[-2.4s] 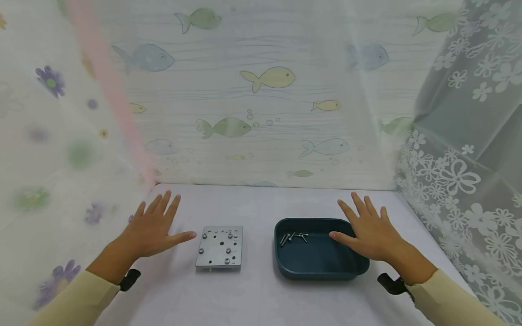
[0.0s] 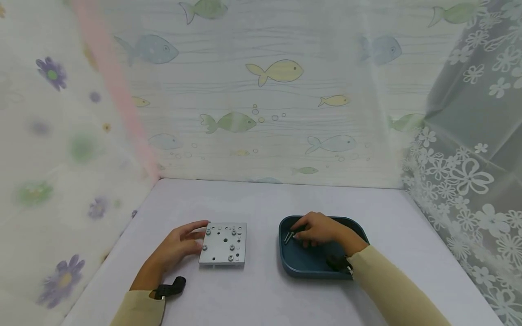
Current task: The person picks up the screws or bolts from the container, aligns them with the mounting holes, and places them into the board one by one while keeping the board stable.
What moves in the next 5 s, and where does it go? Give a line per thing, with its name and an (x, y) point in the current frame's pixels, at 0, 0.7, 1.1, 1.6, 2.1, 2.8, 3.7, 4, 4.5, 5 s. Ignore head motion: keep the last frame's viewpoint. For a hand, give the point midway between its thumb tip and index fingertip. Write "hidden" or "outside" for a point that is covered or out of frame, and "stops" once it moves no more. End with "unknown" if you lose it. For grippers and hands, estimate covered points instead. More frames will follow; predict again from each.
silver socket-head bolt: (295, 235) (294, 237) (293, 240) (294, 241) (294, 238) (292, 227) (264, 233) (255, 237) (242, 246) (239, 252)
right hand: (291, 234) (293, 239) (293, 242) (293, 243) (295, 237) (296, 225) (266, 229) (255, 234) (241, 243) (236, 247)

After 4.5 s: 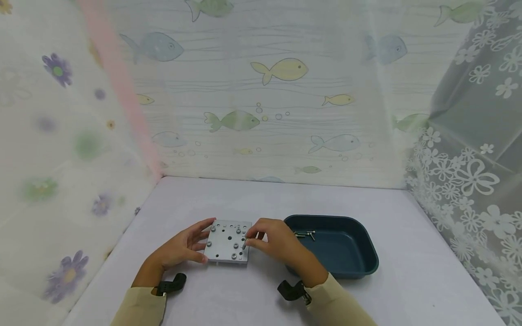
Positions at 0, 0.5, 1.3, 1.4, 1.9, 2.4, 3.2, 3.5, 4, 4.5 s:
right hand: (244, 242) (239, 245) (237, 250) (237, 250) (237, 253) (238, 255) (240, 248) (250, 242) (270, 234) (287, 228)

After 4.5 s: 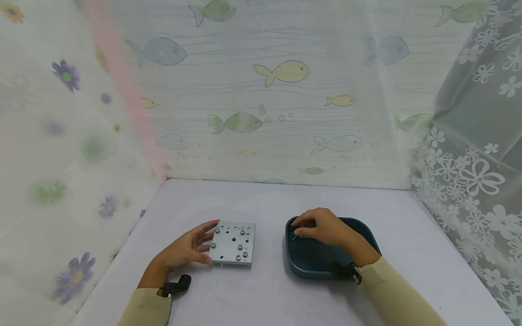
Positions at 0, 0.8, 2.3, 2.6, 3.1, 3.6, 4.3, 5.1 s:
silver socket-head bolt: hidden hidden hidden hidden (303, 231) (298, 228) (278, 221) (248, 224)
right hand: (291, 229) (299, 236) (301, 239) (302, 237) (299, 231) (295, 225) (277, 219) (246, 222)

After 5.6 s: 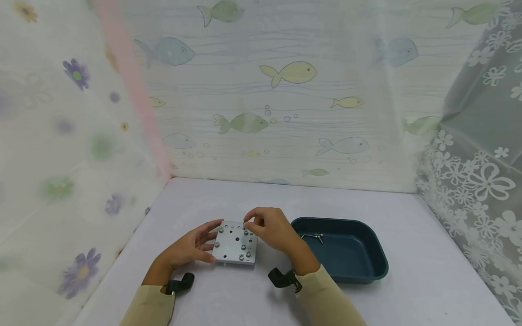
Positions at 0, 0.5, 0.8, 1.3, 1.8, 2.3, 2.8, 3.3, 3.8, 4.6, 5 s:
silver socket-head bolt: (245, 227) (237, 236) stops
right hand: (242, 224) (234, 231) (233, 232) (233, 235) (233, 237) (234, 238) (230, 235) (241, 229) (265, 225) (297, 222) (308, 226)

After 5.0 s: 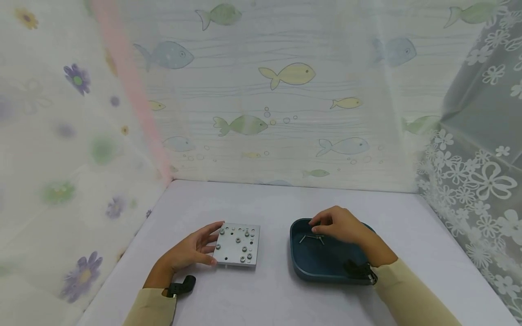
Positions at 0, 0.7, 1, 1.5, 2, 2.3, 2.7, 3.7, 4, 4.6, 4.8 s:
thin silver screw: (312, 236) (312, 236) (312, 236) (313, 239) (311, 240) (310, 239) (311, 240) (308, 230) (304, 226) (289, 218) (282, 215)
right hand: (308, 227) (313, 234) (314, 236) (315, 240) (313, 242) (312, 242) (313, 241) (311, 230) (307, 226) (292, 218) (284, 215)

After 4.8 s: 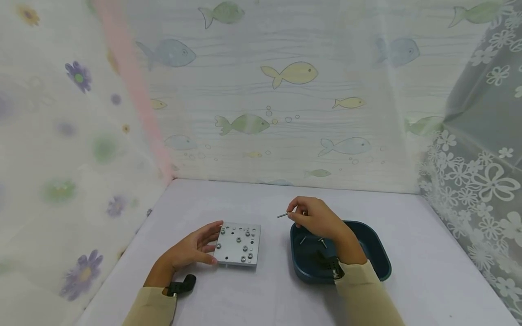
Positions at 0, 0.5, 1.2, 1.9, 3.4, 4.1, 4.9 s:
thin silver screw: (283, 215) (265, 211) (246, 214) (234, 227) (232, 232) stops
right hand: (285, 214) (268, 210) (249, 212) (235, 223) (230, 231) (230, 230) (237, 226)

